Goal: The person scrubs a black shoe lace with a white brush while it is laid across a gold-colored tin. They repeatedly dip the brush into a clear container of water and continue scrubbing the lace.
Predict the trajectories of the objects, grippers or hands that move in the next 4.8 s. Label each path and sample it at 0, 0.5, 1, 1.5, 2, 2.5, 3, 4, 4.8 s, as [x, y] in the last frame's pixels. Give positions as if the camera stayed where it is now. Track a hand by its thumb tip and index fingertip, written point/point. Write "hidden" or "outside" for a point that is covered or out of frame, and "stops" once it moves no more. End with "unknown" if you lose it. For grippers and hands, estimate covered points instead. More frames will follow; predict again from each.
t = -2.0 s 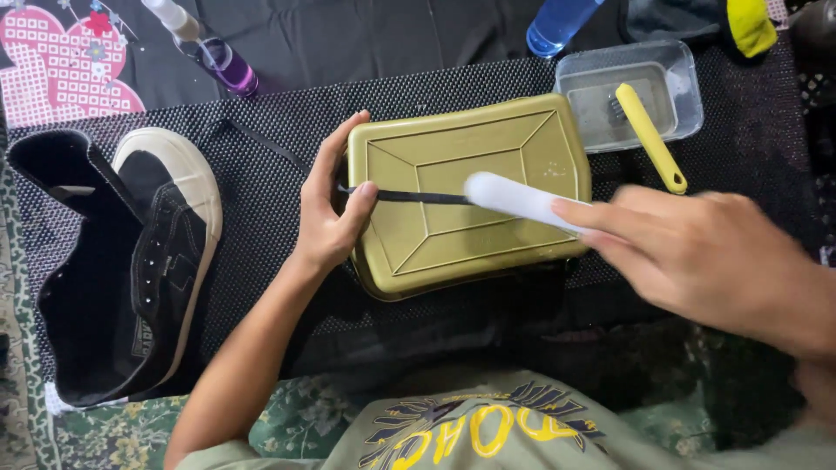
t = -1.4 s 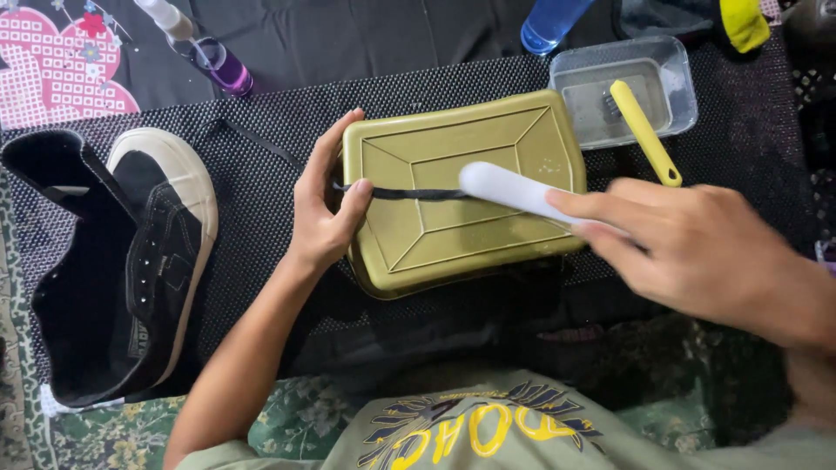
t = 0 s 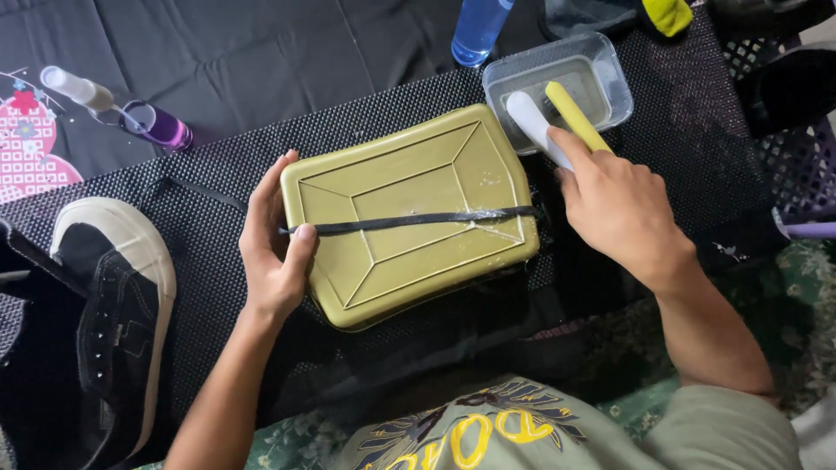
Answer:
white scrub brush: [545, 136] [583, 105] [414, 235] [476, 207] [553, 222] [541, 228] [435, 226] [491, 216] [412, 221]
right hand: [572, 175]/[563, 128] [607, 158]/[608, 98] [457, 251]/[408, 217] [531, 226]/[484, 183] [598, 234]/[559, 206] [588, 246]/[548, 216] [476, 239]/[429, 213] [544, 238]/[502, 198] [462, 240]/[406, 210]

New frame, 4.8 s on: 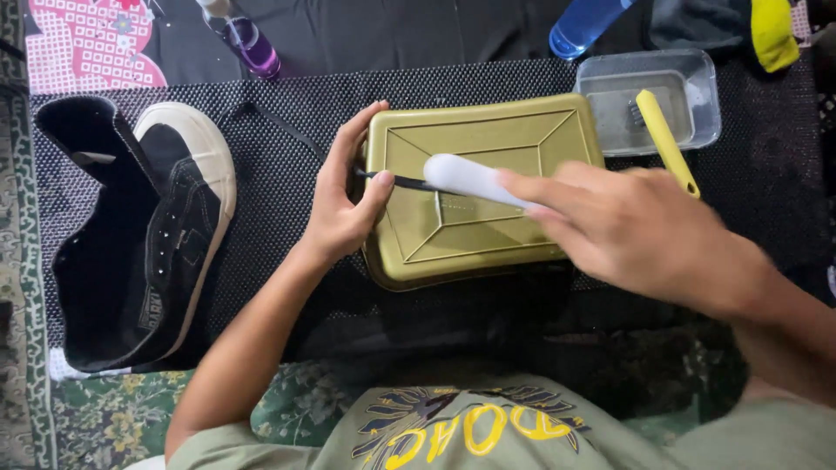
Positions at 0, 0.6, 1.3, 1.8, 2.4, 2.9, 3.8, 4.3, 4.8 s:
white scrub brush: [499, 187] [527, 195] [505, 196] [598, 219] [598, 219] [540, 210] [609, 219] [571, 213] [508, 201]
right hand: [544, 217]/[497, 174] [573, 224]/[533, 182] [552, 222]/[512, 185] [639, 245]/[600, 202] [640, 249]/[606, 203] [587, 237]/[543, 196] [652, 248]/[620, 203] [615, 244]/[580, 202] [553, 225]/[508, 185]

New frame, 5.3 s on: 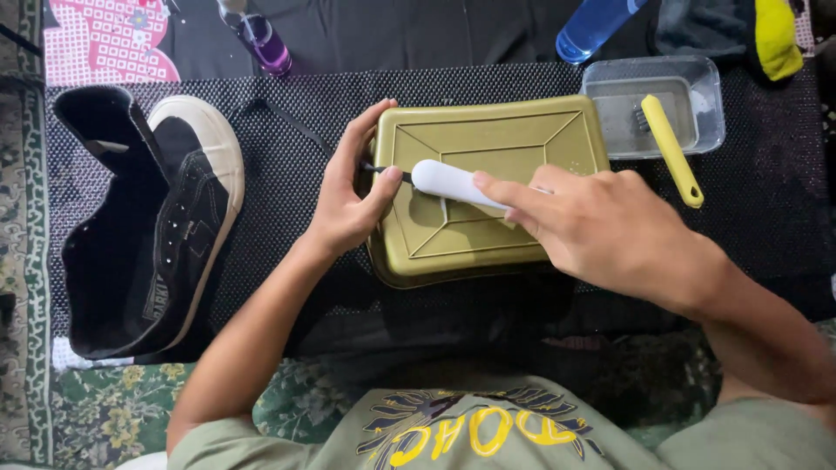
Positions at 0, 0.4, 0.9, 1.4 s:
white scrub brush: [483, 191] [602, 215] [607, 220] [535, 204]
right hand: [524, 214]/[479, 172] [649, 244]/[615, 199] [652, 249]/[619, 206] [571, 225]/[536, 187]

